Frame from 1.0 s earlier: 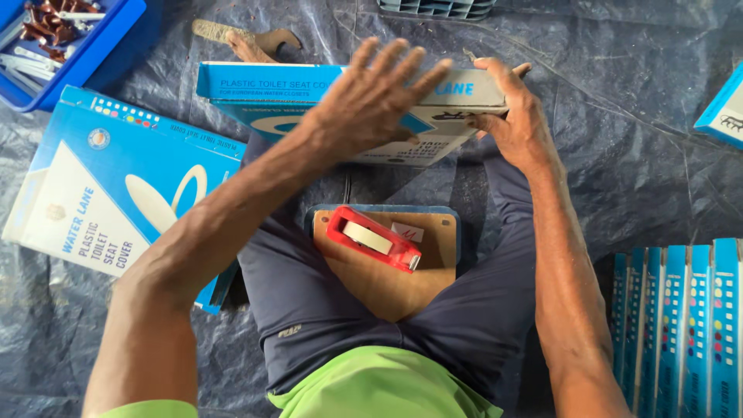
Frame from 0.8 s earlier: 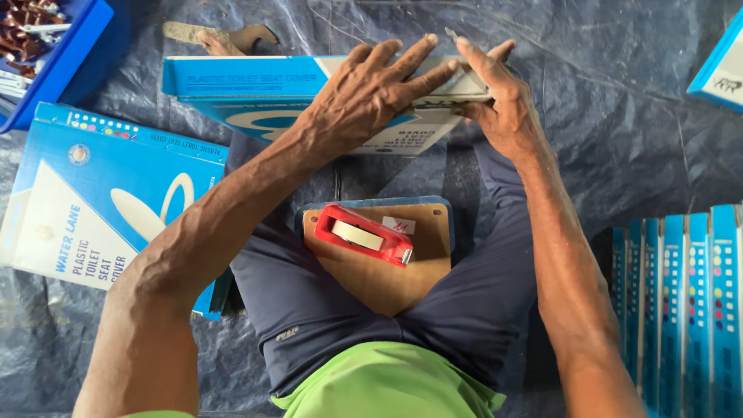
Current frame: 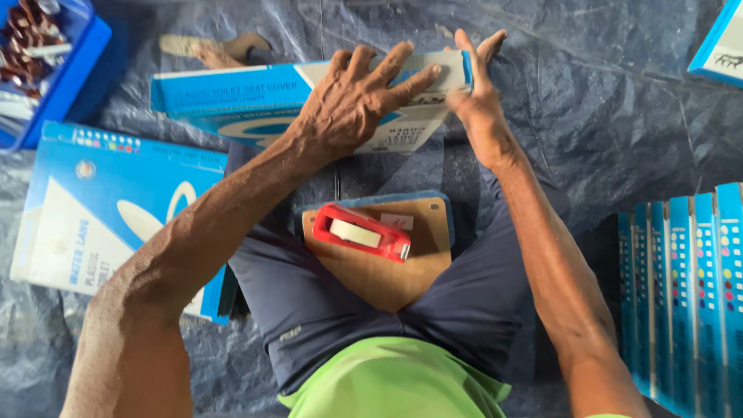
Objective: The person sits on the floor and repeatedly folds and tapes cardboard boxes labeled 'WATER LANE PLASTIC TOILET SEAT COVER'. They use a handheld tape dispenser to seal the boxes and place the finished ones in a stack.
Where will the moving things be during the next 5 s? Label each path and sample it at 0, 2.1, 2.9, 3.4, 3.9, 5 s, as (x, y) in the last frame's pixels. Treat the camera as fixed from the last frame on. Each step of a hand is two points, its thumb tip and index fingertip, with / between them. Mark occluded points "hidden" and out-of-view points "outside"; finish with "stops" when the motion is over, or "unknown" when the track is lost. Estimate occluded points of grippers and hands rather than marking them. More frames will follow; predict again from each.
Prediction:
assembled blue and white toilet seat cover box: (316, 104) hidden hidden hidden hidden (349, 110)
right hand: (448, 94)/(463, 32) (415, 226)/(415, 230) (430, 238)/(442, 247) (427, 237)/(426, 233) (494, 183)/(499, 172) (496, 65)/(540, 21)

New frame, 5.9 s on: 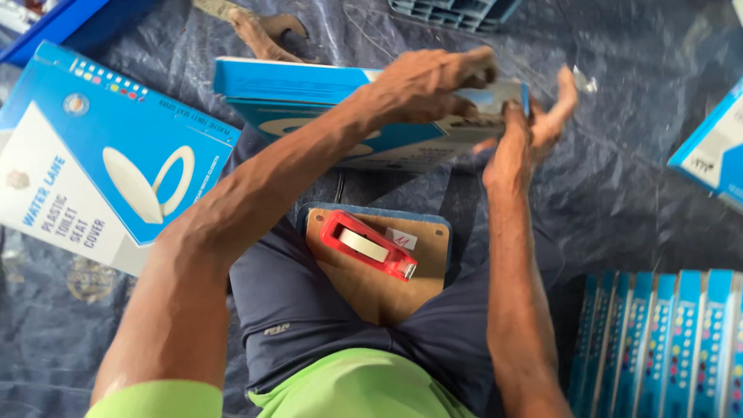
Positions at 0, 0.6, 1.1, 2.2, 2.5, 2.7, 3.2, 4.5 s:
assembled blue and white toilet seat cover box: (366, 110) (358, 112) (356, 105) (345, 104) (342, 100) (363, 113) (344, 118) (336, 118)
left hand: (476, 115)/(487, 73) (470, 119)/(513, 55) (469, 114)/(511, 102) (478, 123)/(475, 88) (472, 114)/(478, 51) (464, 133)/(481, 87) (170, 94)/(189, 55) (249, 123)/(235, 84)
right hand: (514, 106)/(561, 80) (575, 131)/(507, 131) (523, 126)/(503, 118) (480, 130)/(509, 129) (487, 134)/(508, 129) (478, 136)/(507, 113) (467, 122)/(481, 93) (481, 82)/(467, 44)

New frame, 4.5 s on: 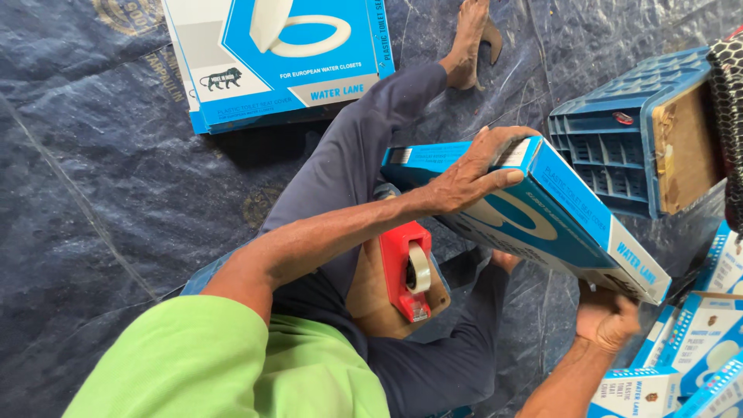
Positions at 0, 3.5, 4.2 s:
assembled blue and white toilet seat cover box: (528, 215) hidden (587, 261)
right hand: (625, 302)/(632, 265) (570, 396)/(533, 358) (631, 290)/(555, 253)

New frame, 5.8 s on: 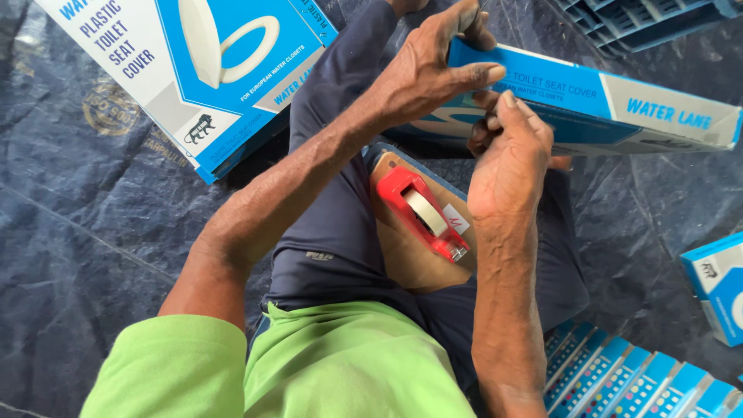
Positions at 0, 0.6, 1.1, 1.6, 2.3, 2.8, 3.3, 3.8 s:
assembled blue and white toilet seat cover box: (569, 107) (546, 99) (538, 87) (575, 79) (515, 115) (528, 124) (678, 213) outside
right hand: (507, 94)/(492, 105) (482, 80)/(495, 74) (491, 56)/(524, 69) (492, 117)/(530, 120) (508, 103)/(533, 45) (680, 151)/(738, 82) (683, 269)/outside outside

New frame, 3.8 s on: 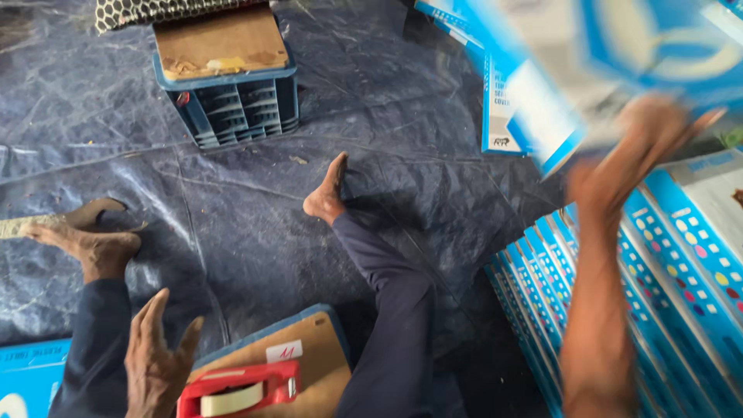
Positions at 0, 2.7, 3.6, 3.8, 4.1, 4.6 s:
flat blue and white toilet seat cover carton: (29, 381) (90, 375) (57, 417) outside outside (83, 398)
left hand: (202, 318)/(162, 287) outside outside outside outside outside
right hand: (596, 125)/(645, 106) (371, 241)/(370, 221) (378, 240)/(373, 218) (386, 233)/(380, 211) (382, 243)/(378, 224) (377, 249)/(370, 229)

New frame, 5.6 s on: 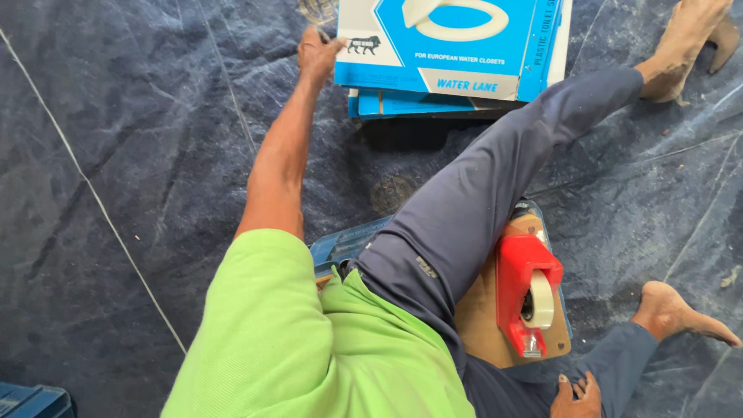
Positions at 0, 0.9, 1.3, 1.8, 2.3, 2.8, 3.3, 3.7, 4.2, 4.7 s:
flat blue and white toilet seat cover carton: (447, 33) outside outside outside outside outside outside outside outside outside
left hand: (348, 38)/(328, 38) outside (594, 262)/(611, 228) outside (739, 237)/outside outside outside outside outside outside
right hand: (560, 365)/(589, 362) (656, 377)/(680, 369) outside outside outside outside outside outside outside outside

